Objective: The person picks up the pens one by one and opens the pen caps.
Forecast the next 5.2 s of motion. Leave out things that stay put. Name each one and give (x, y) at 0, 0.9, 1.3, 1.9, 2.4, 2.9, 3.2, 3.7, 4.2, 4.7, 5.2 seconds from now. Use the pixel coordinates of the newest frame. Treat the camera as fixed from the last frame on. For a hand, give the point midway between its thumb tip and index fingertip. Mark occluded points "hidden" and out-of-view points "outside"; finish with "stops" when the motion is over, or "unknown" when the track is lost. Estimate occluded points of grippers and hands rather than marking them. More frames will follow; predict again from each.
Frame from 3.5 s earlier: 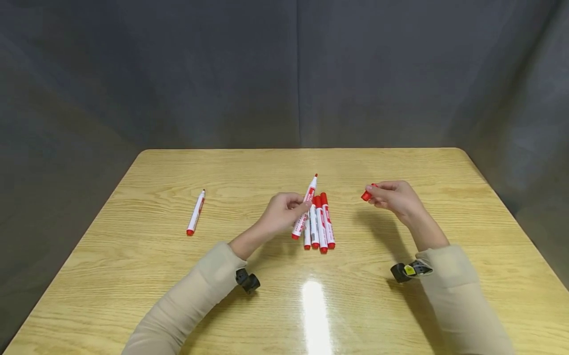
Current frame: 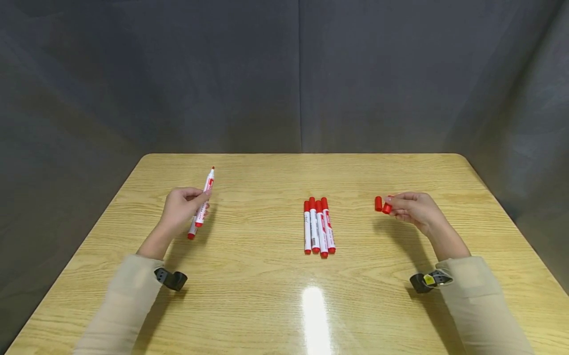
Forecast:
white marker with red label: (205, 197) (187, 204) (185, 207) (185, 211) (188, 213) (189, 215) stops
left hand: (216, 194) (198, 199) (194, 203) (193, 207) (195, 208) (196, 209) (197, 211) (198, 211) (196, 208) (196, 202) (205, 201)

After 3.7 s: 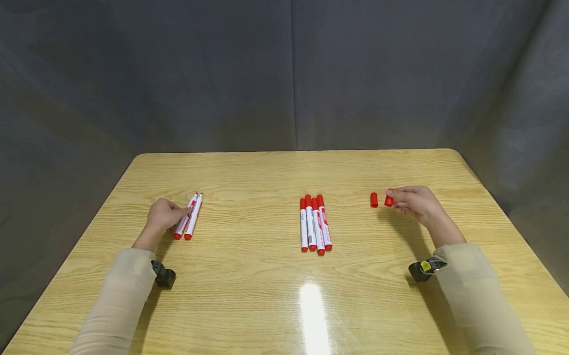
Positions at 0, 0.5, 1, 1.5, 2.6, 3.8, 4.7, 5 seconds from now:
left hand: (193, 211) (191, 208) (191, 201) (200, 200) (206, 201) (229, 199) (262, 206) (273, 206)

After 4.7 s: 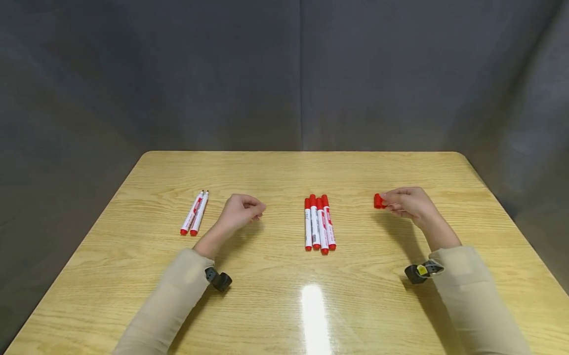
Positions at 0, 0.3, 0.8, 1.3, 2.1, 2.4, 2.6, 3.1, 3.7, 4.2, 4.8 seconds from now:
slim white marker with black print: (308, 225) (308, 225) (308, 225) (308, 225) (308, 225) (307, 224) (303, 224) (300, 222) (305, 213) (310, 210) (315, 212)
slim red marker cap: (307, 203) (307, 203) (307, 203) (307, 203) (307, 203) (306, 204) (305, 204) (305, 201) (312, 190) (316, 185) (326, 189)
left hand: (267, 205) (278, 205) (291, 208) (299, 213) (304, 220) (302, 220) (299, 220) (298, 220) (307, 211) (312, 207) (319, 208)
right hand: (377, 195) (375, 195) (372, 193) (370, 192) (372, 192) (372, 192) (373, 193) (372, 193) (364, 194) (352, 192) (326, 188)

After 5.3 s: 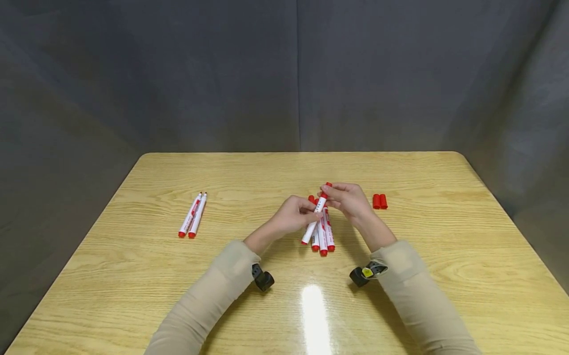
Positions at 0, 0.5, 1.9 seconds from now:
slim white marker with black print: (317, 213) (317, 210) (319, 201)
slim red marker cap: (326, 189) (327, 187) (330, 177)
left hand: (321, 213) (321, 211) (325, 198)
right hand: (321, 187) (323, 182) (327, 171)

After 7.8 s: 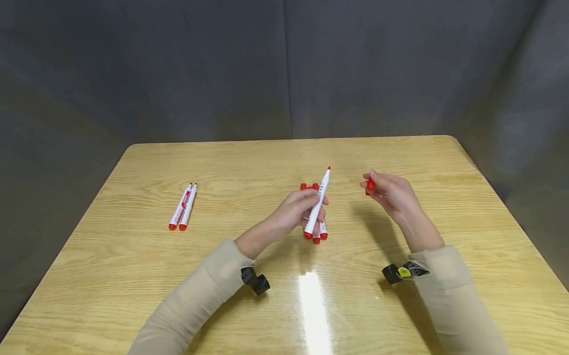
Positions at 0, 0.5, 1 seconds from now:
slim white marker with black print: (317, 203) (309, 201) (293, 201)
slim red marker cap: (371, 183) (380, 186) (386, 186)
left hand: (323, 200) (314, 198) (297, 196)
right hand: (362, 175) (372, 179) (379, 178)

